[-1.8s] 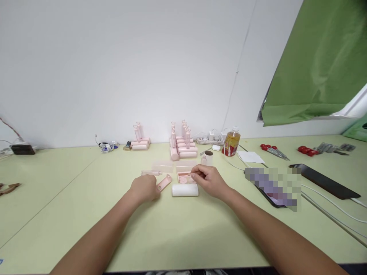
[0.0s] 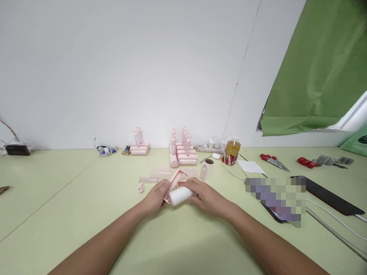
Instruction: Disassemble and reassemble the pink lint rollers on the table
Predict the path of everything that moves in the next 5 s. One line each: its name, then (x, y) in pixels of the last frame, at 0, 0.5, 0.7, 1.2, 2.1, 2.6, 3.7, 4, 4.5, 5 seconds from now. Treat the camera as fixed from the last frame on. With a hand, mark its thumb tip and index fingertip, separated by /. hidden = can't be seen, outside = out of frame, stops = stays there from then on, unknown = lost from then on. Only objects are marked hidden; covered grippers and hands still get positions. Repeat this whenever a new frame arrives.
pink roller housing: (174, 185) (176, 185) (179, 185) (176, 202) (176, 199) (178, 202) stops
white lint roll: (181, 195) (180, 192) (184, 192) (183, 202) (180, 193) stops
left hand: (172, 181)/(169, 193) (174, 181)/(172, 192) (177, 183)/(176, 195) (181, 189)/(180, 181) (171, 181)/(173, 182) (173, 184)/(178, 182) (174, 184)/(179, 186) (173, 183)/(178, 187) (174, 185)/(176, 190) (173, 181)/(175, 188)
right hand: (191, 199)/(179, 186) (187, 196)/(182, 177) (189, 183)/(190, 174) (181, 194)/(179, 183) (178, 208)/(177, 177) (180, 202)/(175, 181) (181, 202)/(174, 183) (181, 202)/(174, 183) (180, 204)/(174, 183) (182, 204)/(175, 179)

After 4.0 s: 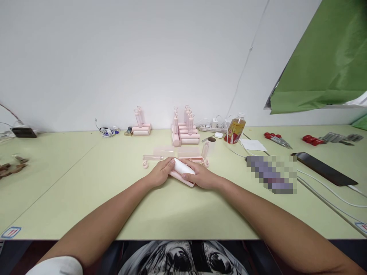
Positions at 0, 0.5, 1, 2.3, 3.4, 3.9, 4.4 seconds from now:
pink roller housing: (181, 176) (181, 176) (180, 176) (181, 170) (172, 169) (177, 168) (158, 154)
white lint roll: (183, 168) (184, 169) (183, 169) (185, 166) (176, 170) (180, 170) (160, 154)
left hand: (175, 160)/(180, 163) (176, 161)/(178, 166) (174, 157)/(177, 164) (179, 167)/(178, 157) (172, 156)/(170, 155) (175, 160)/(175, 151) (154, 143)/(153, 140)
right hand: (182, 175)/(176, 160) (182, 177)/(176, 160) (183, 177)/(176, 157) (185, 176)/(180, 155) (183, 174)/(179, 166) (185, 164)/(179, 153) (205, 160)/(184, 160)

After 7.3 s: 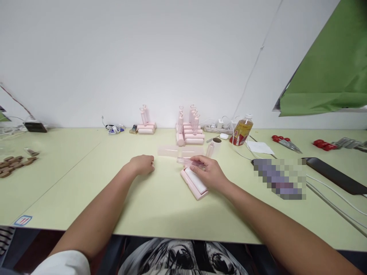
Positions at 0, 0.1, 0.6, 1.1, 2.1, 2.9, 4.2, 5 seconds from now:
pink roller housing: (193, 186) (193, 186) (193, 186) (193, 186) (193, 186) (193, 186) (194, 171) (202, 159)
white lint roll: (196, 181) (196, 181) (196, 181) (196, 181) (196, 181) (196, 181) (198, 169) (208, 158)
clear handle tube: (187, 162) (187, 162) (187, 162) (187, 164) (186, 169) (187, 168) (177, 157) (184, 160)
pink handle end cap with loop: hidden (156, 162) (174, 159) (174, 164) (173, 168) (177, 167) (165, 161) hidden
left hand: (153, 169)/(151, 168) (157, 167)/(155, 168) (178, 164)/(176, 161) (178, 165)/(175, 171) (177, 170)/(164, 176) (178, 171)/(171, 174) (176, 162)/(175, 156) (178, 163)/(178, 157)
right hand: (191, 166)/(188, 160) (191, 167)/(187, 161) (190, 167)/(186, 161) (191, 168)/(186, 162) (191, 173)/(184, 166) (192, 168)/(186, 166) (194, 166)/(189, 159) (201, 154)/(201, 149)

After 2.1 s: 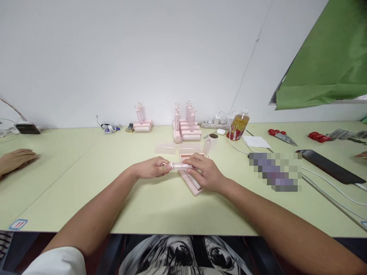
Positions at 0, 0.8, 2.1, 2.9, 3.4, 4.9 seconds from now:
pink roller housing: (190, 183) (190, 183) (191, 168) (199, 155) (201, 154) (198, 156)
white lint roll: (193, 180) (193, 180) (195, 165) (205, 155) stops
clear handle tube: (182, 166) (184, 165) (173, 154) (181, 157) (183, 158) (185, 161)
pink handle end cap with loop: (169, 166) (175, 165) (162, 159) hidden hidden hidden
left hand: (174, 167)/(161, 174) (176, 168)/(168, 171) (173, 160)/(172, 153) (176, 160)/(176, 154) (178, 164)/(176, 159) (176, 163)/(180, 161)
right hand: (188, 170)/(181, 163) (189, 165)/(184, 162) (191, 163)/(186, 156) (198, 150)/(197, 145) (201, 149)/(201, 144) (199, 152)/(199, 145)

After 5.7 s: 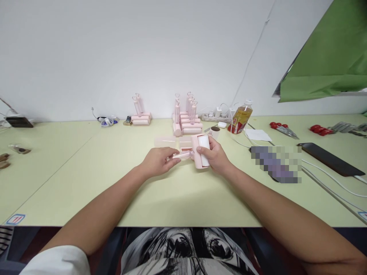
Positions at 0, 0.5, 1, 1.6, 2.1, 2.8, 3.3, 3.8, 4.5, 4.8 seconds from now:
white lint roll: (204, 150) (203, 152) (203, 152) (212, 148) (210, 151) (206, 151) (203, 153) stops
left hand: (179, 159)/(179, 154) (179, 159)/(178, 154) (179, 160)/(178, 154) (179, 156)/(177, 149) (178, 156)/(176, 149) (179, 159)/(179, 152) (178, 161)/(178, 155) (179, 162)/(178, 157) (169, 146)/(171, 149) (159, 144)/(161, 134)
right hand: (197, 147)/(199, 141) (196, 147)/(197, 142) (195, 148)/(197, 142) (205, 144)/(205, 136) (204, 146)/(202, 140) (199, 146)/(200, 140) (195, 149)/(197, 145) stops

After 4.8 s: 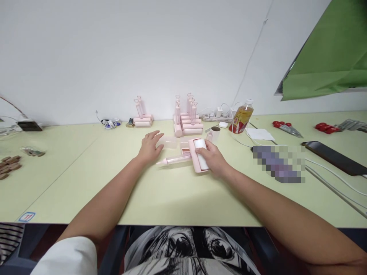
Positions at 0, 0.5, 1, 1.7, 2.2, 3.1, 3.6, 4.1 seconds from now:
pink roller housing: (196, 156) (193, 162) (193, 149) (186, 155) (186, 155) (187, 153) (188, 150) hidden
white lint roll: (201, 154) (198, 160) (194, 142) (182, 150) (182, 149) (183, 148) (186, 145) hidden
clear handle tube: (178, 160) (177, 169) (184, 166) (199, 174) (200, 172) (199, 172) (201, 166) (197, 163)
pink handle end cap with loop: (163, 162) (162, 178) (181, 180) (211, 190) (212, 188) (209, 188) (211, 181) (209, 164)
translucent roller cover: (167, 143) (167, 143) (167, 143) (166, 142) (169, 135) (179, 141) (185, 142) hidden
left hand: (161, 145)/(163, 135) (182, 173)/(176, 174) (191, 165)/(188, 171) (164, 149)/(161, 137) (166, 140)/(165, 135) (173, 146)/(176, 142) (182, 163)/(182, 142) (197, 166)/(197, 159)
right hand: (196, 148)/(197, 146) (191, 152)/(190, 147) (189, 155)/(188, 155) (188, 156)/(188, 166) (189, 155)/(189, 164) (189, 155)/(190, 165) (192, 148)/(191, 159) (187, 157)/(190, 172)

